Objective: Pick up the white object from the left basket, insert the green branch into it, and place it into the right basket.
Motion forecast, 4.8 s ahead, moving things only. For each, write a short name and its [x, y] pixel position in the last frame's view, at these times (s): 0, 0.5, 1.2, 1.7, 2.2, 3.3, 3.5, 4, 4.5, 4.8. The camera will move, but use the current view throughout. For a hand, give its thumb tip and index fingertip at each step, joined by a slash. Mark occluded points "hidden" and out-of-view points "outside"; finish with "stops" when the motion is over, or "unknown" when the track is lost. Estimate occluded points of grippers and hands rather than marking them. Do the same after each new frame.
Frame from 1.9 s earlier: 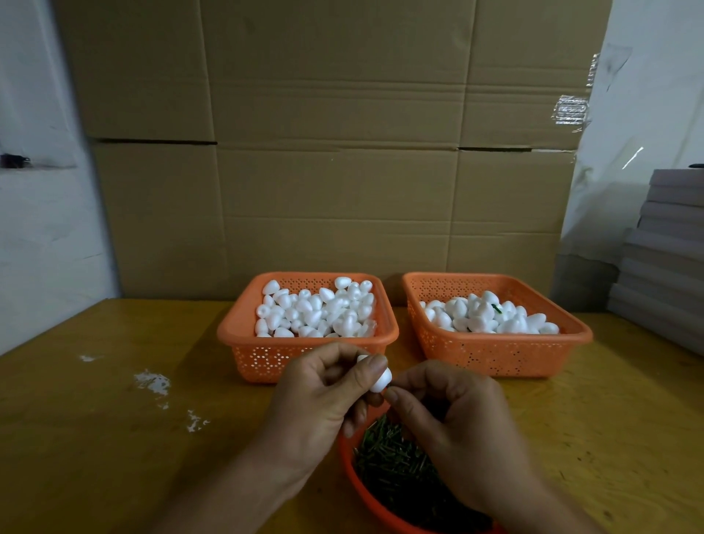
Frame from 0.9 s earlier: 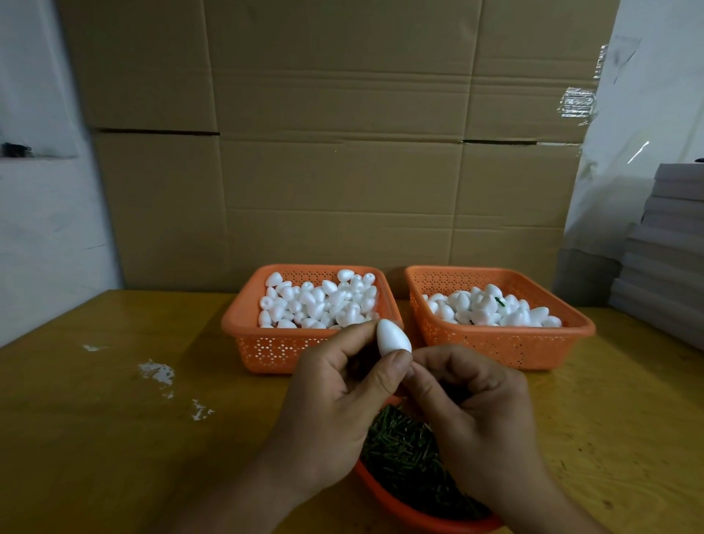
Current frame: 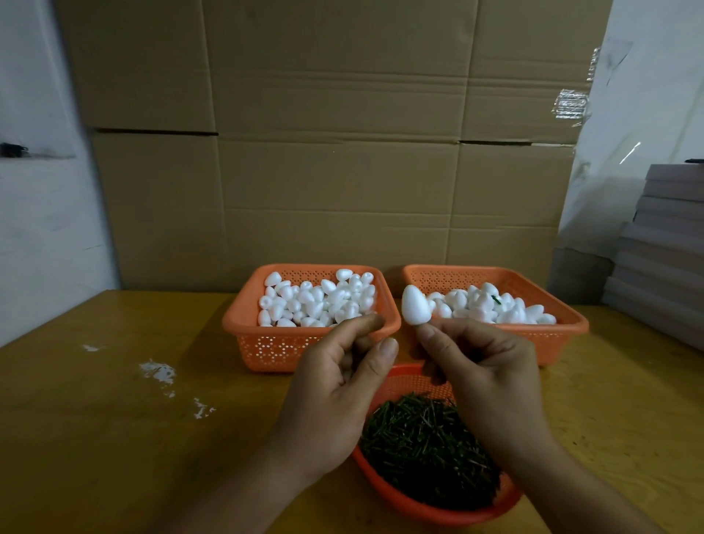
white foam egg: [415, 305] [505, 274] [509, 293] hidden hidden hidden hidden hidden hidden hidden
white foam egg: hidden hidden hidden hidden hidden hidden hidden [345, 298] [386, 362] [400, 382]
left hand: [397, 345]/[395, 314] [395, 359]/[405, 355] [393, 360]/[402, 359] [365, 334]/[358, 366] [310, 297]/[312, 302] [311, 328]/[311, 325] [317, 308]/[322, 299] [342, 312]/[355, 291] [386, 370]/[410, 352] [407, 408]/[420, 367]
right hand: [423, 332]/[413, 333] [509, 287]/[505, 292] [507, 292]/[521, 307] [476, 301]/[493, 325] [423, 362]/[440, 383] [406, 392]/[418, 403] [406, 389]/[418, 401] [404, 394]/[410, 398] [393, 446]/[405, 438] [407, 456]/[422, 459]

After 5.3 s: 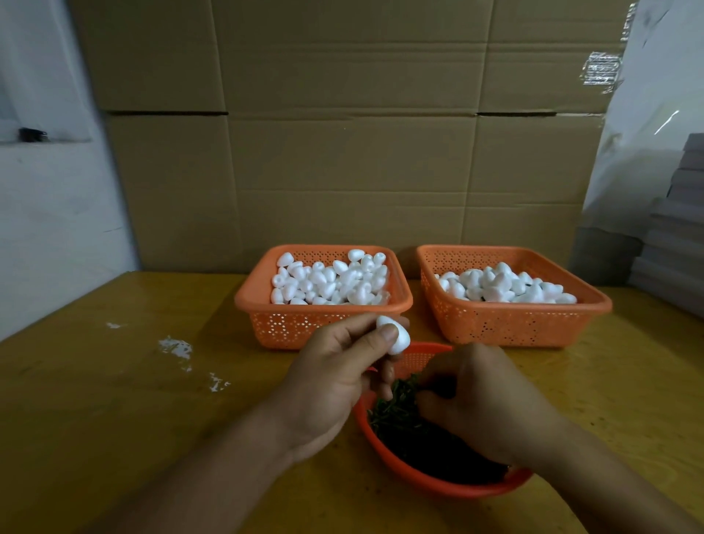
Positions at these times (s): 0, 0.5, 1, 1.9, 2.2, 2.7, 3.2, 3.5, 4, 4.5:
white foam egg: [394, 335] [383, 333] [387, 340] [388, 336] [395, 331] [386, 333] [380, 331] [409, 308] [513, 262] [517, 267]
short green stem: hidden [416, 349] [403, 355] [400, 356] hidden hidden hidden hidden hidden hidden
left hand: [404, 334]/[414, 332] [385, 318]/[394, 338] [390, 316]/[399, 339] [404, 336]/[402, 341] [407, 343]/[410, 336] [406, 343]/[405, 348] [405, 340]/[405, 350] [409, 343]/[398, 296] [398, 369]/[403, 368] [399, 372]/[406, 364]
right hand: [417, 393]/[415, 394] [412, 364]/[411, 372] [413, 371]/[400, 373] [400, 363]/[402, 362] [403, 361]/[405, 367] [401, 364]/[400, 373] [395, 365]/[391, 370] [416, 335]/[414, 341] [514, 271]/[514, 291] [521, 272]/[537, 290]

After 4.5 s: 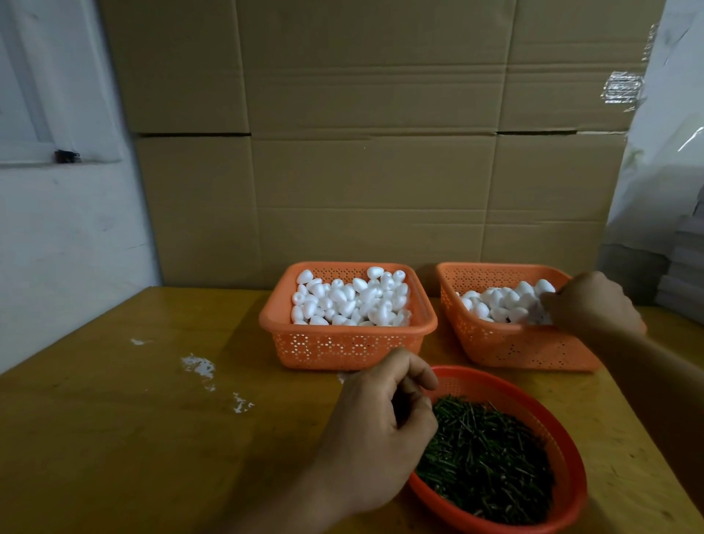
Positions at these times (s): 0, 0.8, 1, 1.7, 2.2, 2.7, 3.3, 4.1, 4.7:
white foam egg: [544, 288] [567, 298] stops
white foam egg: hidden hidden hidden hidden hidden [397, 286] [447, 384] [448, 372] [428, 365]
left hand: [434, 402]/[442, 393] [450, 391]/[416, 419] [419, 354]/[389, 391] [388, 307]/[379, 303] [382, 323]/[381, 297] [400, 291]/[406, 288] [448, 391]/[464, 344] [456, 384]/[459, 369] [428, 349]/[441, 367]
right hand: [548, 293]/[566, 312] [484, 353]/[468, 363] [453, 398]/[442, 403] [441, 398]/[492, 428] [441, 405]/[490, 428] [439, 406]/[490, 430] [447, 430]/[436, 423] [444, 456]/[438, 446] [437, 401]/[455, 413]

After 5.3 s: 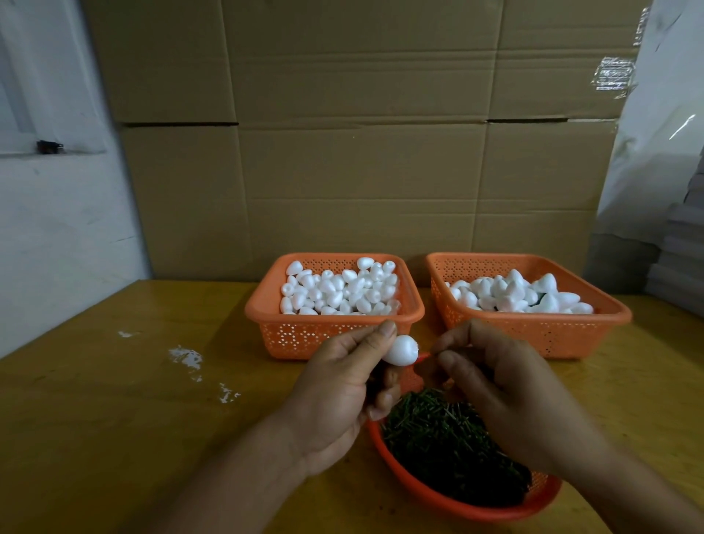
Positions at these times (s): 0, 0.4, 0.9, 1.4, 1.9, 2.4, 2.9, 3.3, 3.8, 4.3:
white foam egg: [401, 350] [398, 352] [397, 356] [403, 366] [406, 368] [416, 352] [409, 343] [407, 341] [517, 264] [544, 282]
short green stem: [430, 355] [427, 345] [419, 356] [423, 370] [421, 375] hidden hidden hidden hidden hidden
left hand: [397, 332]/[415, 352] [394, 325]/[407, 355] [391, 322]/[409, 341] [399, 326]/[395, 369] [398, 329]/[409, 368] [416, 351]/[427, 354] [420, 339]/[425, 364] [406, 336]/[426, 361] [413, 353]/[439, 347] [441, 366]/[453, 364]
right hand: [441, 358]/[432, 358] [452, 364]/[440, 348] [436, 369]/[428, 360] [423, 382]/[427, 383] [424, 387]/[430, 397] [424, 377]/[426, 389] [418, 374]/[418, 384] [410, 369]/[405, 386] [519, 280]/[516, 283] [533, 289]/[548, 305]

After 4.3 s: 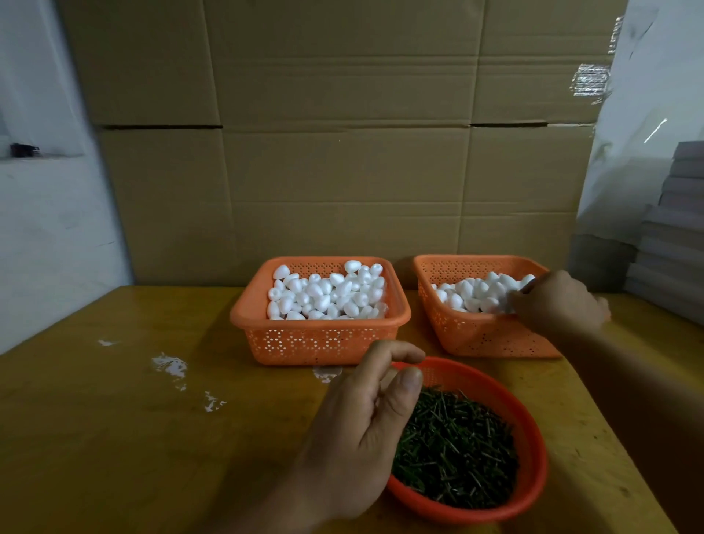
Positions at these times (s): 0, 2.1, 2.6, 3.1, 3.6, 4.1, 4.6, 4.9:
white foam egg: hidden hidden hidden hidden [369, 279] [400, 343] [411, 373] [407, 356]
right hand: [516, 290]/[531, 305] [431, 345]/[453, 391] [434, 345]/[458, 391] [436, 345]/[460, 390] [422, 357]/[456, 394] [425, 400]/[401, 391] [405, 473]/[405, 430] [412, 448]/[435, 461]

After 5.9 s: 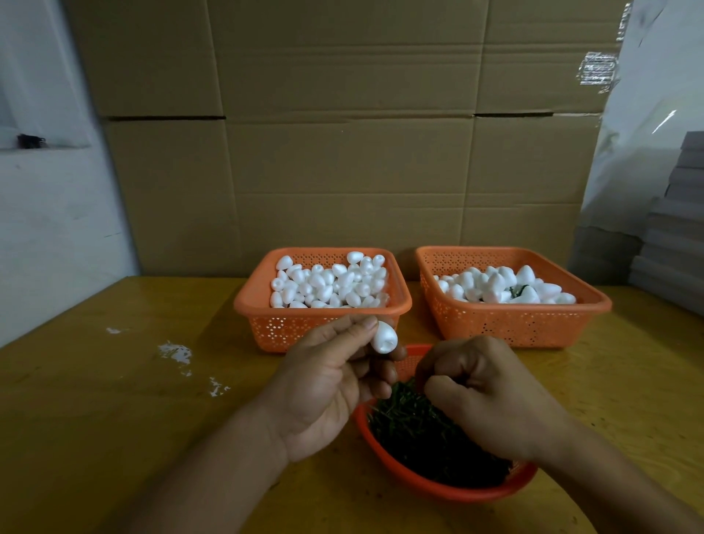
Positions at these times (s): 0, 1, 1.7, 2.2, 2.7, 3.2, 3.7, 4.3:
white foam egg: [383, 337] [387, 343] [394, 341] [397, 328] [394, 332] [439, 290] [521, 272] [512, 275]
left hand: [378, 325]/[400, 330] [388, 317]/[401, 350] [408, 342]/[402, 339] [410, 344]/[411, 327] [406, 338]/[414, 343] [401, 331]/[404, 312] [397, 344]/[405, 322] [404, 345]/[402, 366]
right hand: [427, 381]/[468, 405] [418, 354]/[434, 401] [405, 357]/[407, 374] [409, 355]/[404, 358] [402, 361]/[402, 373] [440, 311]/[441, 325] [517, 280]/[521, 296] [514, 283]/[526, 291]

